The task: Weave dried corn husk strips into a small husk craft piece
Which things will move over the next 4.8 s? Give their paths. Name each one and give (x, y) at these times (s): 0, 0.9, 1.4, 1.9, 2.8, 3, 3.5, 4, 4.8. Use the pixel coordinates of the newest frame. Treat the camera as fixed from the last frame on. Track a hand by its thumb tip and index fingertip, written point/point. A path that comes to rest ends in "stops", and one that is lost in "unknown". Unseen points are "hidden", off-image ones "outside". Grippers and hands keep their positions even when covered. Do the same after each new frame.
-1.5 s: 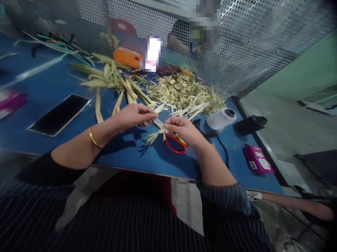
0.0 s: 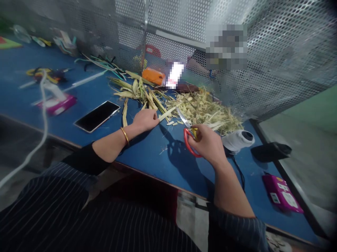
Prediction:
red and yellow scissors: (189, 131) (183, 141) (183, 141) (183, 141) (183, 141) (183, 141) (183, 141) (183, 141) (185, 136)
pale cream corn husk: (166, 114) (181, 106) (167, 113) hidden hidden hidden hidden hidden hidden
tan corn husk with brown tip: (125, 114) (125, 114) (125, 114) (125, 114) (140, 101) (167, 115) (163, 115) (168, 112) (162, 115)
left hand: (158, 121)/(155, 122) (174, 121)/(170, 126) (172, 122)/(170, 124) (143, 89)/(144, 88) (139, 100)/(139, 103) (166, 110)/(164, 113) (167, 111)/(163, 115) (165, 107)/(160, 114) (168, 115)/(164, 118)
right hand: (191, 137)/(192, 128) (174, 117)/(176, 121) (168, 126)/(171, 129) (222, 121)/(233, 112) (181, 124)/(179, 118) (176, 122)/(173, 123) (166, 128)/(166, 135) (180, 124)/(180, 129) (185, 144)/(184, 134)

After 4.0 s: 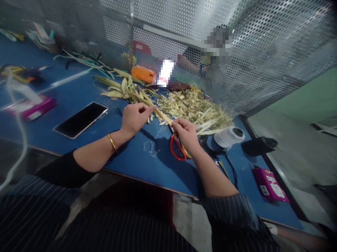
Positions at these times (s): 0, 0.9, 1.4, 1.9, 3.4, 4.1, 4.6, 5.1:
red and yellow scissors: (177, 144) (177, 137) (179, 132) (177, 136) (191, 141) (193, 154) (189, 136) (196, 142)
tan corn husk with brown tip: (158, 113) (152, 116) (149, 109) (151, 119) (132, 96) (134, 98) (149, 112) (152, 122)
left hand: (155, 107)/(151, 115) (159, 115)/(156, 119) (152, 107)/(151, 112) (161, 114)/(157, 120) (140, 91)/(140, 96) (145, 94)/(141, 99) (154, 111)/(153, 114) (159, 125)/(166, 115)
right hand: (172, 124)/(172, 129) (178, 144)/(177, 134) (174, 140)/(173, 129) (169, 138)/(170, 133) (187, 140)/(185, 143) (187, 157)/(184, 155) (190, 135)/(193, 132) (171, 125)/(169, 125)

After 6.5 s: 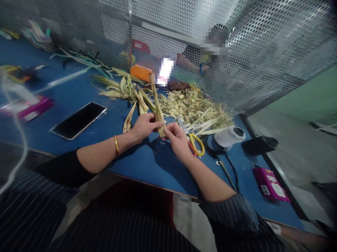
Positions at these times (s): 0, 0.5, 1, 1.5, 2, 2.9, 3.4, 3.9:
tan corn husk with brown tip: (158, 112) (171, 125) (170, 127) (168, 131) (191, 123) (170, 126) (167, 119) (166, 120)
left hand: (166, 124)/(164, 123) (171, 135)/(165, 136) (170, 126)/(169, 126) (159, 116)/(159, 118) (141, 107)/(140, 107) (166, 130)/(161, 129) (165, 125)/(158, 125) (170, 132)/(162, 130)
right hand: (165, 127)/(167, 130) (166, 127)/(171, 131) (165, 131)/(166, 128) (169, 126)/(170, 127) (190, 118)/(190, 121) (167, 126)/(171, 130) (167, 128)/(171, 133) (165, 131)/(167, 132)

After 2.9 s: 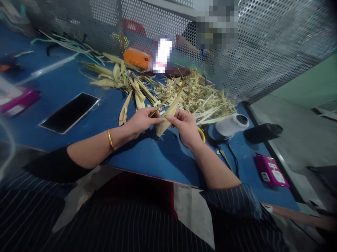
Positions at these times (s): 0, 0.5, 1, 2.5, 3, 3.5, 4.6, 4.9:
tan corn husk with brown tip: (168, 115) (165, 109) (164, 109) (165, 109) (166, 110) (159, 105) (167, 113) (168, 113)
left hand: (165, 120)/(159, 120) (163, 115)/(156, 115) (168, 122)/(160, 121) (166, 119)/(162, 121) (169, 118)/(163, 121) (157, 106)/(155, 108) (169, 119)/(164, 118) (169, 118)/(164, 120)
right hand: (165, 116)/(170, 120) (165, 118)/(170, 123) (163, 121)/(165, 123) (165, 119)/(166, 122) (168, 115)/(165, 117) (199, 103)/(202, 109) (172, 112)/(172, 118) (166, 119)/(171, 122)

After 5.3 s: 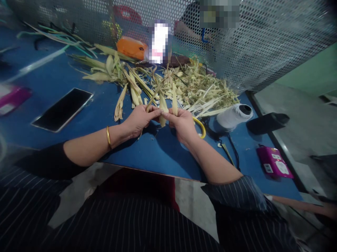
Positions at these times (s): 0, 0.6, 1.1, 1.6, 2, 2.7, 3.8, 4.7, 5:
tan corn husk with brown tip: (164, 106) (163, 108) (165, 105) (167, 104) (166, 107) (166, 103) (148, 103) (163, 106) (166, 107)
left hand: (167, 112)/(161, 116) (169, 113)/(160, 117) (167, 111)/(158, 115) (165, 114)/(159, 117) (167, 114)/(160, 118) (166, 107)/(159, 112) (159, 106)/(153, 108) (164, 112)/(159, 112) (170, 111)/(165, 111)
right hand: (162, 113)/(169, 119) (164, 115)/(165, 117) (162, 111)/(166, 117) (162, 115)/(165, 121) (163, 117)/(169, 123) (170, 110)/(173, 114) (270, 82)/(270, 94) (159, 112)/(163, 121) (160, 110)/(160, 117)

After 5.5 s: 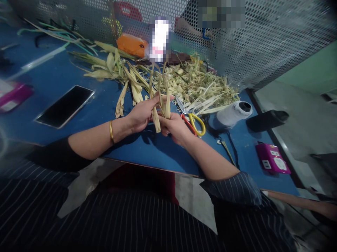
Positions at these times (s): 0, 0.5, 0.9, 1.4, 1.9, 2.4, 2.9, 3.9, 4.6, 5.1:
tan corn husk with brown tip: (161, 108) (161, 105) (148, 101) (149, 103) (151, 104) (151, 105) (151, 105) (178, 109) (179, 102) (180, 104)
left hand: (163, 93)/(172, 99) (174, 105)/(175, 112) (155, 87)/(155, 92) (154, 92)/(156, 94) (157, 94)/(156, 96) (155, 96)/(156, 97) (155, 98)/(157, 98) (172, 108)/(167, 122) (165, 106)/(166, 115) (166, 112)/(162, 121)
right hand: (154, 113)/(159, 119) (154, 115)/(158, 124) (152, 130)/(157, 128) (154, 122)/(162, 123) (148, 124)/(164, 119) (149, 125)/(164, 121) (151, 125)/(165, 122) (175, 102)/(172, 107) (190, 91)/(186, 96) (193, 90)/(185, 100)

